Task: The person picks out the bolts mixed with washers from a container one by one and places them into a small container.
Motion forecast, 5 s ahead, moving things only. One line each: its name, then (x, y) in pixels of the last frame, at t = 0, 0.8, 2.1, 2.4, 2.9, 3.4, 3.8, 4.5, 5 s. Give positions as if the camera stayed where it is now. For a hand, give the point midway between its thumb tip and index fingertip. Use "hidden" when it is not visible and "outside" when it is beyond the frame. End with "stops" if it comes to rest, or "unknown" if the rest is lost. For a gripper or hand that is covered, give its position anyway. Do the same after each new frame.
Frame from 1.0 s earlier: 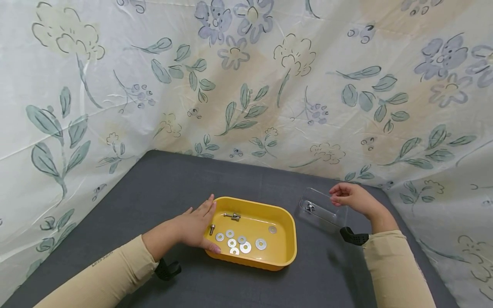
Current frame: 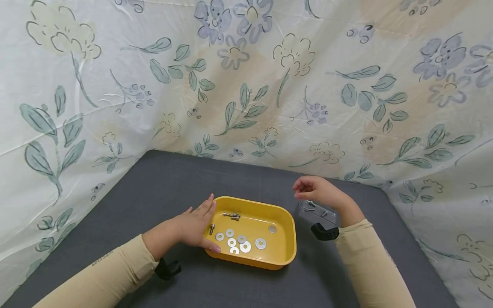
small silver bolt: (236, 215) (236, 215) (236, 215) (237, 216) (241, 222) (242, 225) (245, 225) (247, 222) (251, 212)
right hand: (296, 195) (260, 202) (239, 222) (238, 222) (243, 227) (245, 231) (246, 230) (247, 225) (252, 215)

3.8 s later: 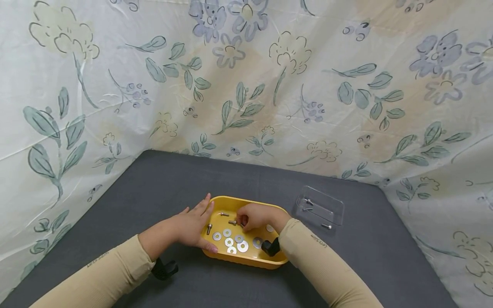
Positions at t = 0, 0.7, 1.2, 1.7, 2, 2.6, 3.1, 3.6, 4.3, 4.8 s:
small silver bolt: (242, 225) (244, 221) (248, 212) (261, 201) (274, 195) (295, 189) (312, 191) (325, 197) (327, 200) (327, 201)
right hand: (243, 229) (244, 225) (249, 215) (262, 204) (274, 198) (296, 193) (314, 194) (328, 200) stops

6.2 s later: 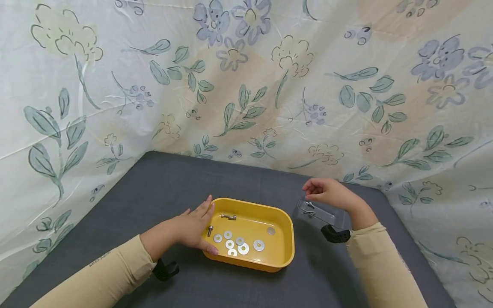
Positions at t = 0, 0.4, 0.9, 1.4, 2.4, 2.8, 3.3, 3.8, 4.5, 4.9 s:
small silver bolt: (232, 218) (232, 218) (232, 218) (232, 218) (233, 220) (236, 222) (238, 223) (237, 228) (243, 215) (249, 210)
right hand: (306, 196) (288, 201) (268, 208) (247, 216) (237, 226) (239, 226) (240, 227) (240, 230) (245, 218) (251, 214)

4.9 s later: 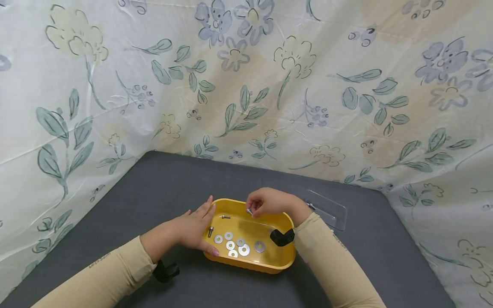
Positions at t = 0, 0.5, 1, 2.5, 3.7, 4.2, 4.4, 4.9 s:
small silver bolt: (250, 211) (261, 206) (275, 200) (321, 199) (327, 208) (309, 208) stops
right hand: (252, 215) (263, 209) (278, 204) (324, 202) (330, 211) (330, 209) (327, 207) (313, 201)

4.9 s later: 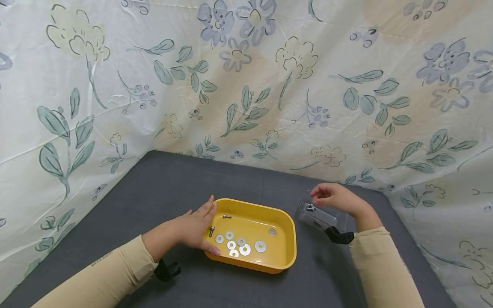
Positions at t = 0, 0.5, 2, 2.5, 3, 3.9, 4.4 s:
small silver bolt: (226, 217) (226, 217) (226, 217) (227, 223) (230, 226) stops
right hand: (314, 201) (290, 199) (230, 223) (230, 227) (233, 231) stops

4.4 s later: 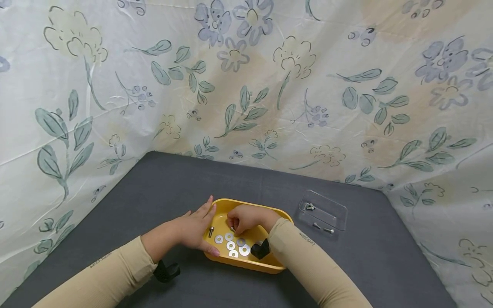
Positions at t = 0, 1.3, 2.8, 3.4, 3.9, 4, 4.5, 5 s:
small silver bolt: (233, 228) (243, 210) (298, 192) (314, 197) (320, 203) (320, 203) (321, 205) (305, 207)
right hand: (234, 233) (246, 213) (300, 195) (316, 200) (324, 205) stops

